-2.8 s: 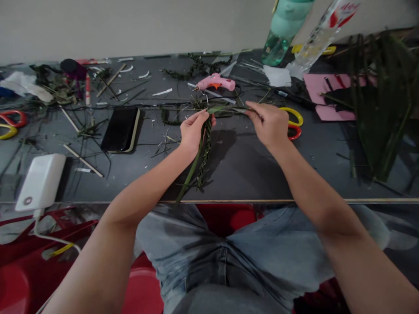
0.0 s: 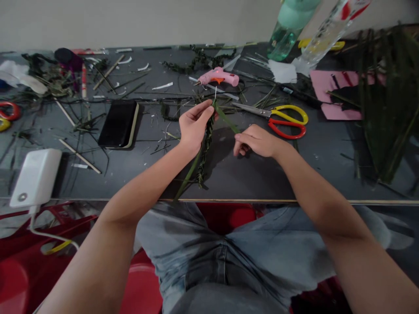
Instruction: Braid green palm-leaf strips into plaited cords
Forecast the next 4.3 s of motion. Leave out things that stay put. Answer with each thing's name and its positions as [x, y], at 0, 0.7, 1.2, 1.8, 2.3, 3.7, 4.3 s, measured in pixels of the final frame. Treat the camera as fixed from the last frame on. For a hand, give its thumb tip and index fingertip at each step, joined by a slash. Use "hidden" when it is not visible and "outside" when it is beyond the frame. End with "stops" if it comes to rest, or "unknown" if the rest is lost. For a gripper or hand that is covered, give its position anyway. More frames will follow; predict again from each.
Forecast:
braided green palm-leaf cord: [206, 147] [215, 158] [213, 159] [214, 159] [216, 156] stops
left hand: [215, 103]/[212, 102] [232, 128]/[236, 121] [228, 123]/[232, 117] [231, 127]/[232, 118] [235, 127]/[235, 118] [230, 118]/[228, 115] [231, 120]/[232, 116]
right hand: [233, 138]/[236, 157] [231, 124]/[233, 126] [227, 129]/[233, 130] [234, 121]/[235, 120] [230, 124]/[232, 123] [229, 126]/[234, 135] [227, 125]/[231, 126]

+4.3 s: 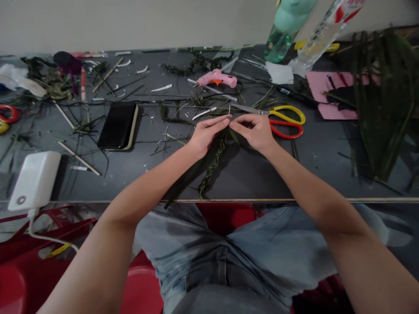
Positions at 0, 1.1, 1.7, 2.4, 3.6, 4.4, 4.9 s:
braided green palm-leaf cord: [217, 157] [216, 156] [215, 156] [217, 157] [225, 146] [224, 144] [241, 122]
left hand: [230, 121]/[230, 117] [230, 122]/[230, 119] [231, 123]/[228, 119] [229, 122]/[225, 115] [228, 120]/[228, 121] [227, 121]/[231, 120] [237, 141]/[237, 129]
right hand: [226, 125]/[229, 127] [225, 130]/[230, 133] [226, 131]/[229, 134] [234, 119]/[235, 118] [228, 125]/[226, 131] [224, 129]/[228, 129] [248, 106]/[244, 106]

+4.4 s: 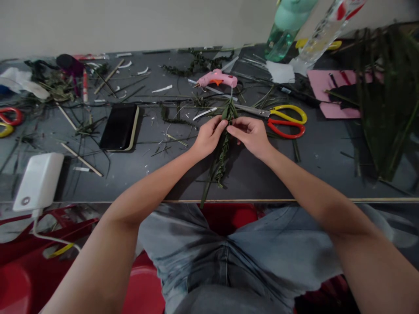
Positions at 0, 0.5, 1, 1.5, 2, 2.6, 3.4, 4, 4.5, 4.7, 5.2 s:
braided green palm-leaf cord: [225, 144] [241, 122] [227, 110] [226, 113] [229, 118] [222, 140] [220, 163] [228, 175] [227, 173] [229, 169] [226, 168]
left hand: [227, 121]/[232, 120] [238, 141]/[238, 129] [234, 133]/[228, 118] [236, 133]/[228, 126] [226, 118]/[229, 116] [235, 132]/[231, 128] [229, 126]/[233, 124] [240, 143]/[240, 142] [239, 139]/[239, 141] [239, 136]/[239, 137] [238, 131]/[238, 133]
right hand: [224, 129]/[229, 129] [248, 106]/[245, 105] [231, 123]/[232, 123] [228, 127]/[233, 128] [224, 134]/[233, 135] [253, 104]/[250, 105] [231, 134]/[229, 137] [245, 123]/[244, 125] unknown

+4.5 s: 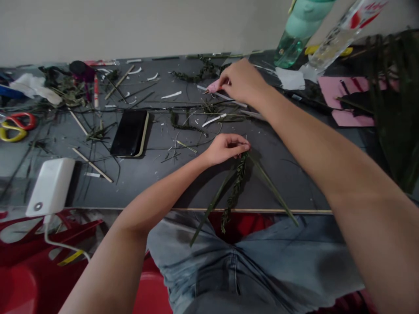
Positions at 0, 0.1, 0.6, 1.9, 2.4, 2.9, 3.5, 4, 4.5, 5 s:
braided green palm-leaf cord: [238, 181] [240, 178] [237, 177] [238, 177] [233, 176] [222, 180] stops
thin metal wire: hidden hidden hidden hidden [265, 112] [260, 122] [256, 120] [250, 93] [255, 93] [254, 93]
white tissue paper: [291, 79] [290, 78] [286, 76] hidden hidden [296, 86] stops
left hand: [252, 148]/[250, 149] [252, 144]/[250, 145] [251, 140]/[250, 141] [250, 139]/[249, 140] [248, 135]/[250, 138] [255, 144]/[254, 150] [252, 142]/[252, 150] [240, 135]/[244, 149] stops

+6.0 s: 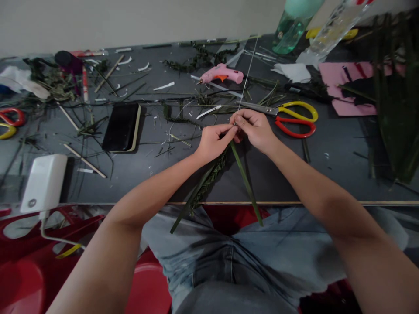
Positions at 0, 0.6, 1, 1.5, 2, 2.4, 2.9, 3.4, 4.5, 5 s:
thin metal wire: [247, 80] [249, 74] [236, 86] [247, 84] [245, 85] [243, 84] [247, 91] [249, 90] hidden hidden
left hand: [238, 127]/[239, 140] [236, 126]/[237, 142] [235, 127]/[236, 141] [233, 128]/[235, 141] [233, 128]/[235, 142] [233, 128]/[235, 142] [232, 128]/[236, 140] [231, 129]/[236, 139] [240, 126]/[242, 132] [241, 127]/[244, 130]
right hand: [234, 117]/[233, 124] [230, 121]/[229, 128] [229, 122]/[224, 127] [234, 115]/[227, 123] [230, 119]/[225, 125] [230, 120]/[225, 127] [233, 112]/[231, 127] [240, 113]/[238, 103] [237, 119]/[230, 121] [239, 118]/[231, 122]

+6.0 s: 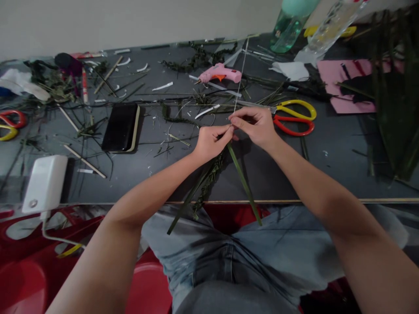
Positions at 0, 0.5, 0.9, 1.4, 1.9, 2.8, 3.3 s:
braided green palm-leaf cord: [212, 174] [212, 173] [211, 173] [212, 169] [211, 167] [215, 158] [215, 157]
left hand: [234, 127]/[238, 138] [234, 126]/[239, 135] [232, 126]/[237, 136] [228, 119]/[233, 124] [222, 113]/[228, 116] unknown
right hand: [229, 120]/[228, 119] [230, 119]/[230, 121] [229, 118]/[228, 122] [232, 117]/[237, 122] [217, 136]/[228, 140] [225, 126]/[229, 131] [225, 127]/[228, 132]

